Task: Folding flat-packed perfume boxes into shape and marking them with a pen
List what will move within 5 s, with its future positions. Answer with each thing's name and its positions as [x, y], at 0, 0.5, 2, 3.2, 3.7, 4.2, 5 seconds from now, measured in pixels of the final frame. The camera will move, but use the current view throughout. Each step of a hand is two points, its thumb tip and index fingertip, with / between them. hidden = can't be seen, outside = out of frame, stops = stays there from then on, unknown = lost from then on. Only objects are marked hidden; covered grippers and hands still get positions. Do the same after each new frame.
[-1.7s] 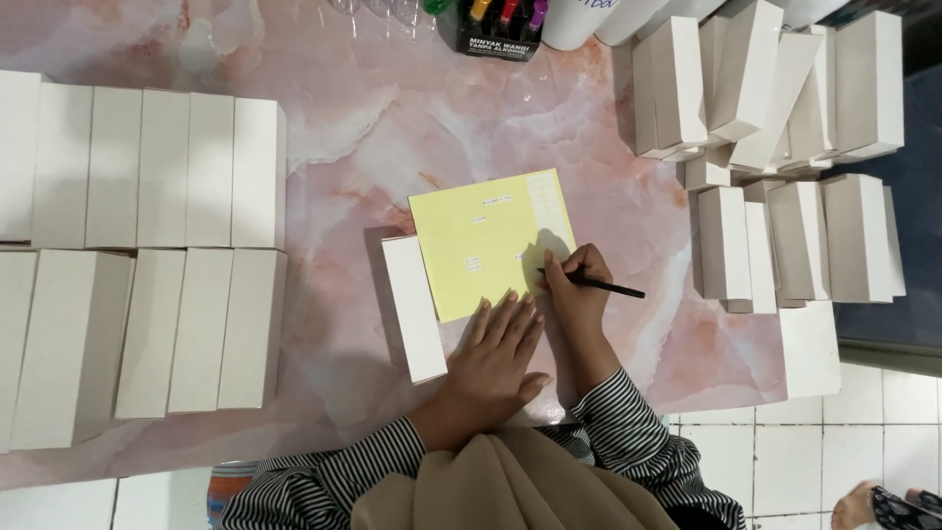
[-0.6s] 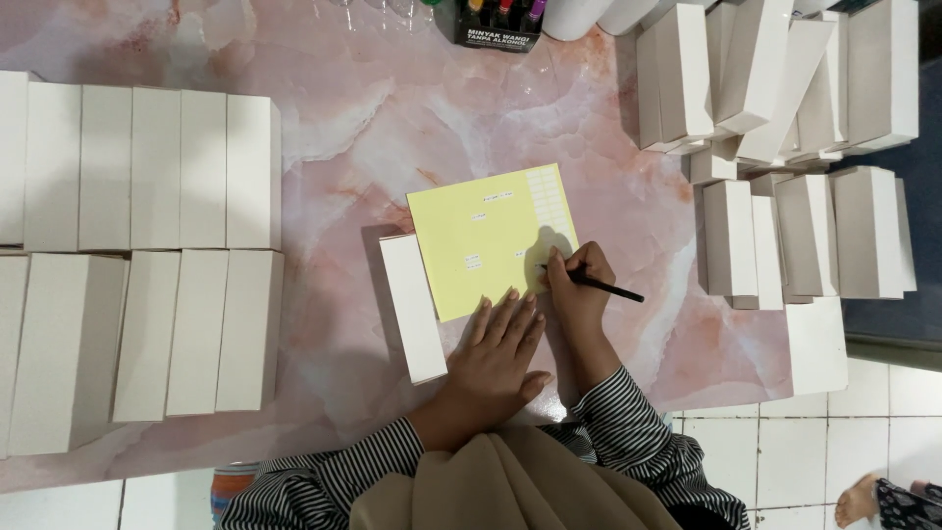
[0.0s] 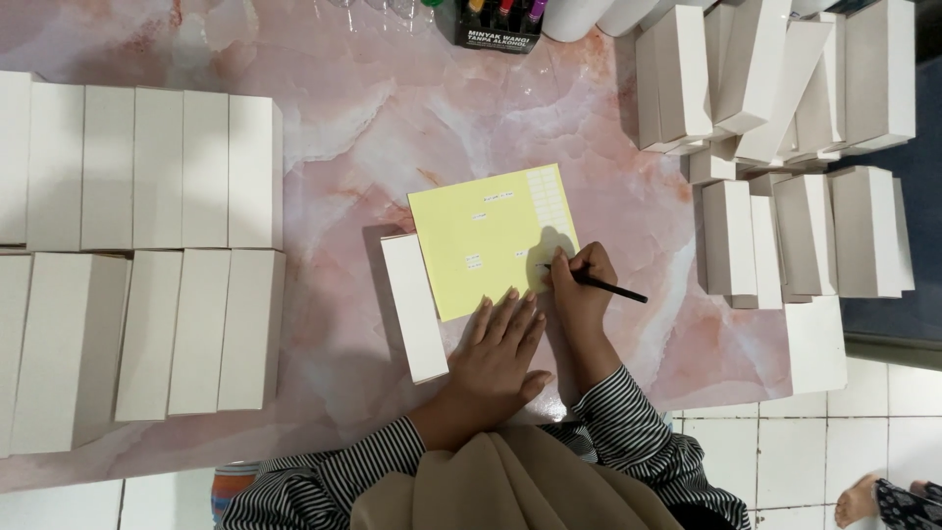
black pen: [596, 283] [595, 283] [590, 244] stops
white perfume box: [414, 309] [414, 309] [414, 309] [414, 309] [414, 309] [419, 303] [440, 379]
small white label sticker: hidden hidden [542, 263] [542, 263] [551, 266] [561, 261] [459, 388]
left hand: [554, 373]/[545, 316] [551, 378]/[544, 316] [552, 381]/[543, 316] [551, 379]/[542, 320] [550, 395]/[565, 369] [422, 357]/[456, 341] [461, 396]/[444, 392]
right hand: [561, 252]/[571, 273] [563, 253]/[572, 273] [587, 261]/[600, 253] [566, 265]/[554, 269] [570, 266]/[565, 268] [573, 271]/[577, 263] [478, 396]/[483, 387]

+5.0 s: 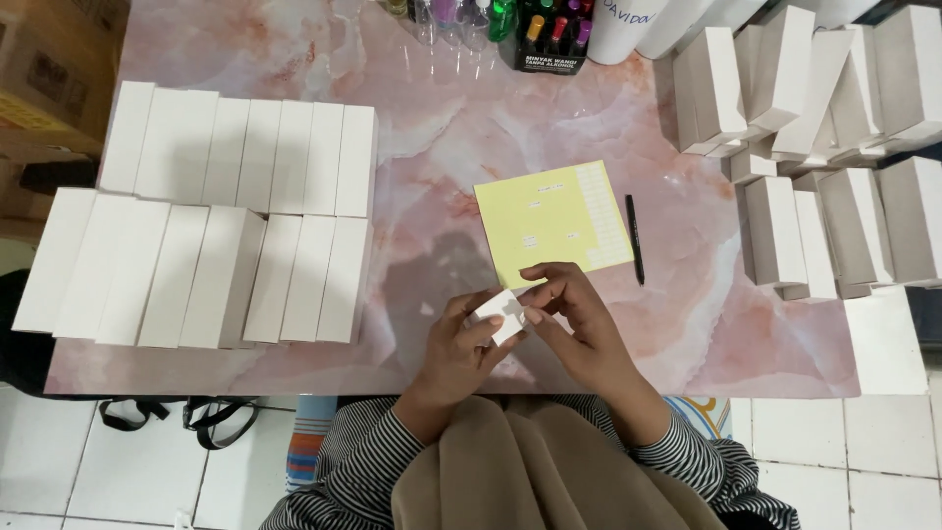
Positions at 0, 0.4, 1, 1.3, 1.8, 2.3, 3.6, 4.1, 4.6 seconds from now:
white perfume box: [496, 319] [502, 323] [505, 325] [511, 327] [499, 312] [486, 304] [508, 298] [527, 289] [529, 276]
small white label sticker: [514, 311] hidden hidden hidden [500, 306] [494, 253] hidden hidden hidden
left hand: [514, 334]/[500, 318] [517, 334]/[499, 320] [509, 334]/[504, 325] [520, 336]/[496, 319] [505, 335]/[470, 285] [461, 303]/[492, 303] [451, 316]/[482, 270] [498, 325]/[494, 288] [469, 303]/[468, 265]
right hand: [529, 315]/[533, 307] [517, 321]/[526, 313] [514, 319]/[531, 309] [509, 324]/[534, 295] [523, 305]/[519, 272] [483, 341]/[530, 247] [508, 271]/[506, 263] [571, 259]/[567, 235] [523, 315]/[545, 283]

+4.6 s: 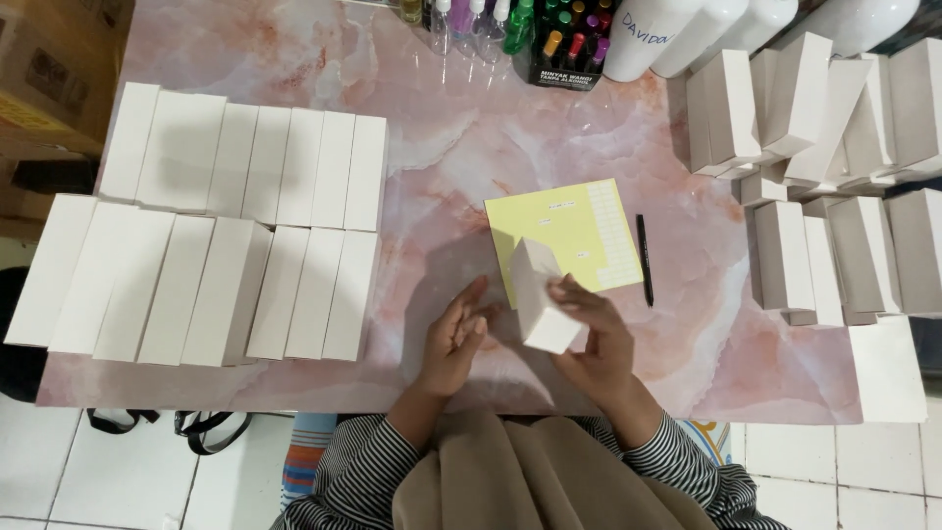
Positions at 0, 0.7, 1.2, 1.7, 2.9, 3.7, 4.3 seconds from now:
white perfume box: [543, 297] [512, 294] [521, 308] [518, 309] [363, 305] [274, 289] [263, 299]
small white label sticker: hidden [516, 238] [525, 302] [527, 302] hidden hidden hidden
left hand: [482, 323]/[481, 283] [511, 358]/[487, 289] [510, 346]/[489, 302] [506, 342]/[488, 300] [339, 377]/[291, 368] [318, 371]/[238, 365] [409, 361]/[395, 348]
right hand: [538, 339]/[562, 307] [519, 322]/[534, 265] [518, 337]/[510, 311] [506, 337]/[540, 283] [395, 258]/[399, 250] [270, 250]/[276, 219] [428, 275]/[439, 236]

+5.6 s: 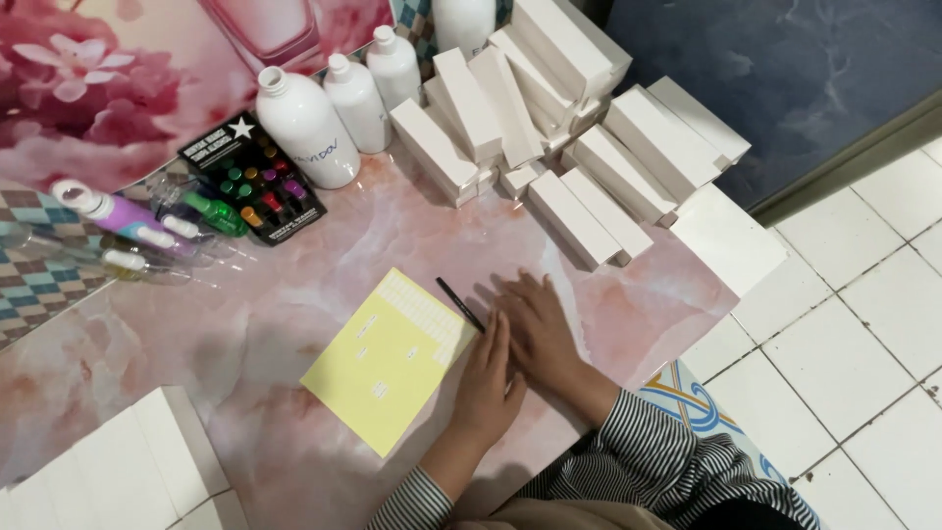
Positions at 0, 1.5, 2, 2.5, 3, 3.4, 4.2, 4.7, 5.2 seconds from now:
white perfume box: [573, 219] [383, 379] [351, 393] [357, 394] [366, 369] [350, 376] [346, 370] [335, 368] [359, 366]
left hand: [522, 371]/[502, 315] [375, 378]/[333, 344] [326, 394]/[291, 360] [333, 402]/[303, 361] [316, 394]/[305, 359] [304, 415]/[319, 362] [299, 399]/[316, 354] [303, 406]/[302, 357] [341, 407]/[323, 358]
right hand: [501, 323]/[495, 294] [417, 442]/[399, 413] [353, 396]/[334, 376] [354, 394]/[345, 330] [360, 414]/[359, 366] [357, 402]/[339, 406] [350, 399]/[332, 399] [354, 395]/[325, 405] [363, 351]/[356, 306]

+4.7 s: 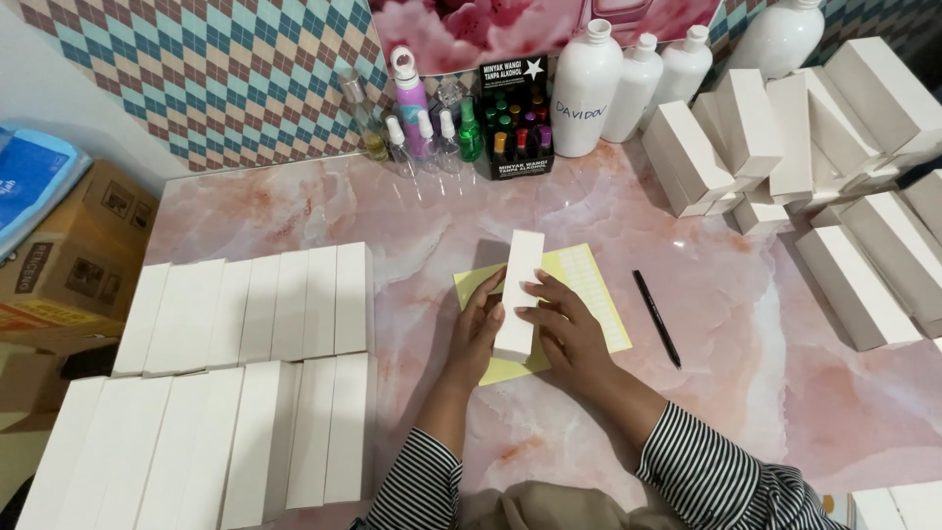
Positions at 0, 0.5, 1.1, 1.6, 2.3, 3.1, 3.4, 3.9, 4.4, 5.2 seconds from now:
white perfume box: [520, 294] [534, 307] [563, 270] [506, 324] [512, 347] [538, 329] [537, 330] [531, 298] [493, 341] [527, 275]
left hand: [497, 305]/[503, 267] [521, 327]/[519, 278] [497, 301]/[489, 264] [476, 295]/[468, 263] [504, 313]/[514, 286] [517, 321]/[528, 305] [516, 320]/[526, 305] [473, 284]/[475, 260] [483, 295]/[490, 266] [456, 295]/[478, 273]
right hand: [539, 321]/[516, 313] [556, 290]/[572, 246] [592, 283]/[639, 260] [530, 370]/[509, 330] [541, 314]/[539, 274] [575, 286]/[572, 277] [544, 319]/[562, 273] [542, 338]/[598, 293] [530, 328]/[514, 300] [571, 285]/[601, 275]

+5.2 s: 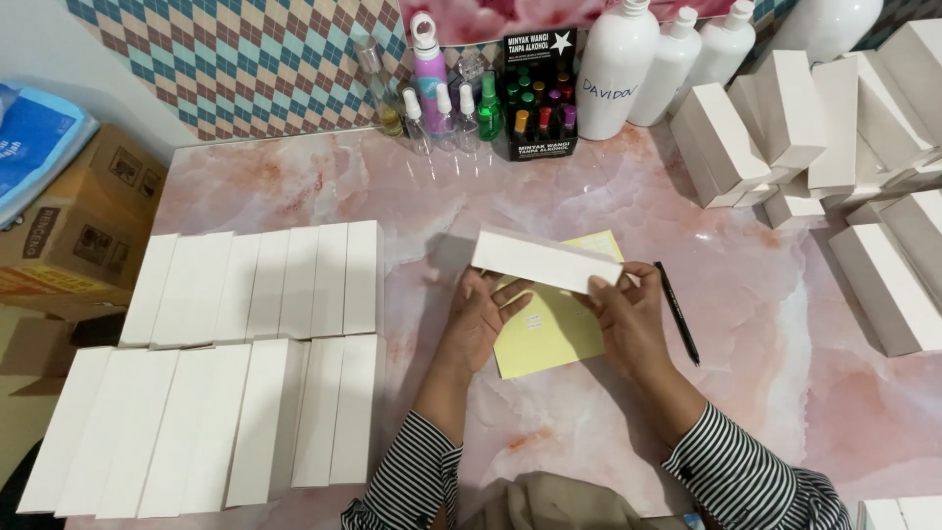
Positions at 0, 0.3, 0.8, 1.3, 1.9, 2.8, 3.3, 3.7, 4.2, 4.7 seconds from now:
white perfume box: [546, 262] [509, 286] [535, 314] [548, 323] [531, 303] [528, 296] [541, 306] [543, 324] [602, 300] [552, 307]
left hand: [471, 280]/[494, 258] [483, 271]/[499, 257] [530, 299]/[535, 274] [550, 325]/[555, 297] [509, 280]/[536, 277] [508, 287]/[523, 268] [545, 347]/[538, 277] [544, 334]/[559, 296] [533, 302]/[543, 272] [519, 293]/[491, 245]
right hand: [592, 275]/[624, 266] [519, 353]/[539, 298] [543, 327]/[581, 261] [555, 318]/[584, 265] [532, 344]/[538, 283] [535, 337]/[552, 270] [551, 321]/[551, 284] [570, 314]/[587, 262] [602, 319]/[668, 299] [590, 355]/[592, 327]

